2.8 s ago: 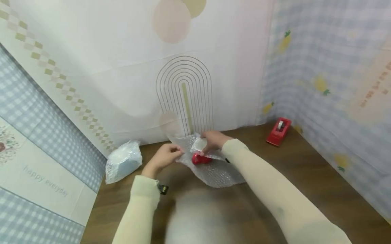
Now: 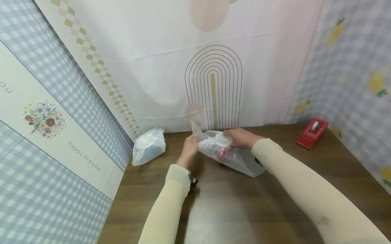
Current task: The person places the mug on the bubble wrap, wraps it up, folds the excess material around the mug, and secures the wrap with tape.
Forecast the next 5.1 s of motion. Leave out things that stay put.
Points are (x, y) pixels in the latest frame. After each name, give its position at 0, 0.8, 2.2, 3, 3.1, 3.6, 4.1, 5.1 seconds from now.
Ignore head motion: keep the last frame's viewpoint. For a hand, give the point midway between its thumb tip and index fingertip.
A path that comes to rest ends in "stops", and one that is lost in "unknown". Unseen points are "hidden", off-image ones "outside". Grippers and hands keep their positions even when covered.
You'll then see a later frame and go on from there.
bubble wrap sheet: (226, 150) (236, 154) (234, 151) (237, 149) (236, 149) (237, 143) (232, 148) (230, 148)
left hand: (200, 135) (231, 138) (225, 146) (226, 148) (226, 148) (228, 147) (226, 137) (226, 146)
right hand: (226, 142) (229, 135) (230, 133) (265, 134) (265, 132) (251, 121) (233, 135) (231, 145)

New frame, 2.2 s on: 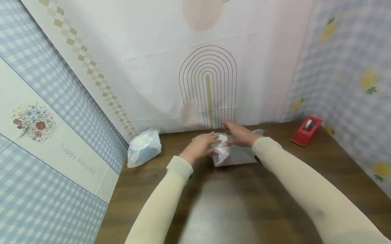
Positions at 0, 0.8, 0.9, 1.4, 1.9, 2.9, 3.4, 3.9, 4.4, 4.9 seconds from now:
bubble wrap sheet: (229, 150) (232, 149) (232, 148) (233, 143) (227, 147) (225, 147) (229, 148) stops
left hand: (221, 146) (221, 147) (222, 147) (223, 146) (221, 137) (221, 145) stops
right hand: (225, 132) (260, 133) (260, 131) (246, 120) (228, 135) (226, 145) (244, 134) (311, 127) (309, 127) (304, 131)

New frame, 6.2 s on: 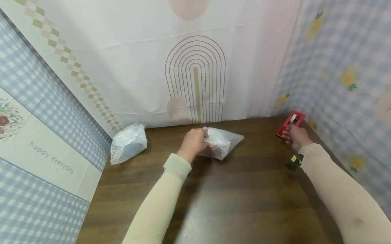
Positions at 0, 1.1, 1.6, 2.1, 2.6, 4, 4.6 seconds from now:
strip of clear tape: (287, 129) hidden (255, 121) (200, 123) (199, 127) (212, 132) (217, 141)

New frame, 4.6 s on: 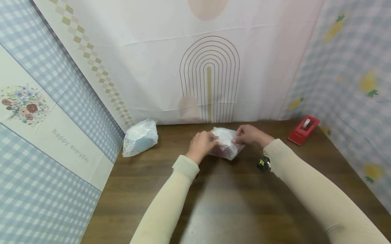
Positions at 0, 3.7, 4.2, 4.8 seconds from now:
strip of clear tape: hidden (300, 130) (298, 133) (290, 139)
right hand: (236, 139) (298, 131) (294, 135) (287, 139)

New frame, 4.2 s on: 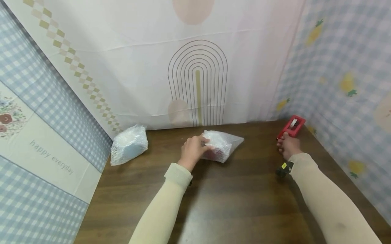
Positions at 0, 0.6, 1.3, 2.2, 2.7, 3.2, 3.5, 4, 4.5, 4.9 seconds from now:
strip of clear tape: (287, 133) (279, 139) (222, 126) (210, 131) (214, 130) (219, 135) (220, 139) (219, 141) hidden hidden
left hand: (213, 144) (213, 145) (217, 145) (208, 141) (211, 136) (211, 138) (210, 138) (210, 140) (219, 144) (216, 141)
right hand: (283, 134) (277, 139) (225, 128) (213, 130) (214, 130) (225, 132) (228, 142) (228, 144) stops

